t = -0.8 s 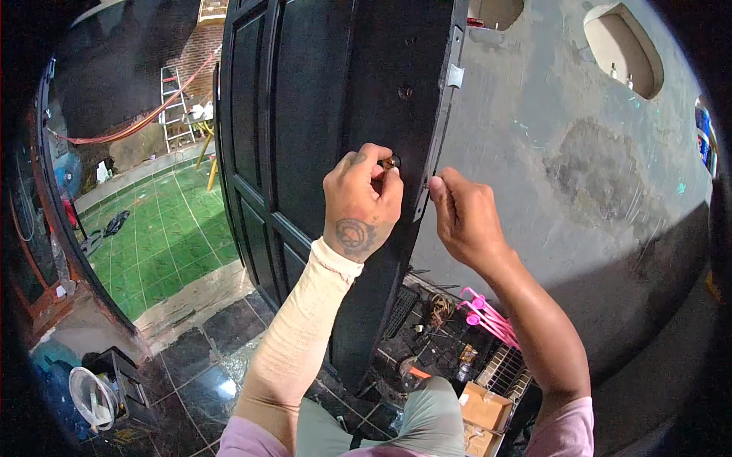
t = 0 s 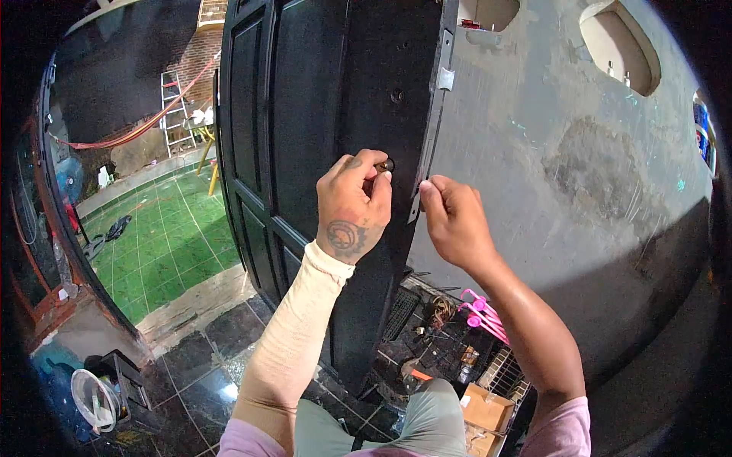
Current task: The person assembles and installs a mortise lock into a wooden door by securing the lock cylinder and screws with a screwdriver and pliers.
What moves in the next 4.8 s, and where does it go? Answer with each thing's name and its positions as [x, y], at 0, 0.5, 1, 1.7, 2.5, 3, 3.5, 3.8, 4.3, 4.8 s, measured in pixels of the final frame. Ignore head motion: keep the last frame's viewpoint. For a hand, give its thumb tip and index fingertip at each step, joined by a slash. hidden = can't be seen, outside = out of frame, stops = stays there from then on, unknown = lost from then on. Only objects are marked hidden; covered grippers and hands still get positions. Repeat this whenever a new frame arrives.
right hand: [422, 185]/[434, 204] [427, 202]/[433, 191] [427, 194]/[427, 213] [427, 198]/[441, 198] [428, 186]/[435, 197] stops

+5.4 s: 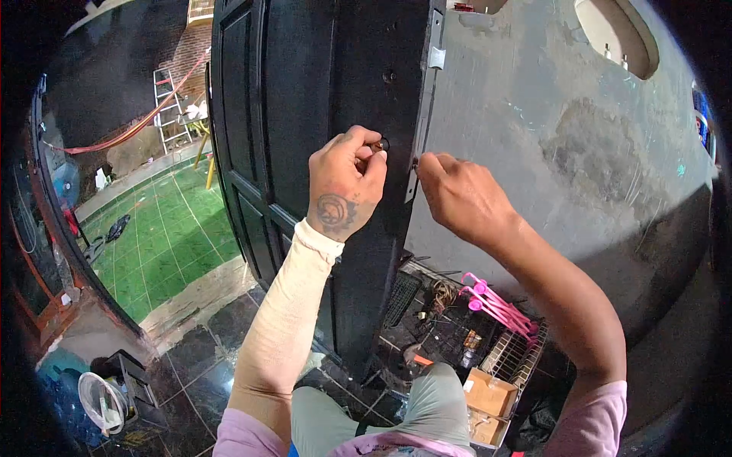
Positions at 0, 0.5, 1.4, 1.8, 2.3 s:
right hand: [425, 171]/[437, 175] [422, 170]/[426, 178] [422, 174]/[431, 186] [418, 171]/[417, 188] [428, 172]/[441, 175]

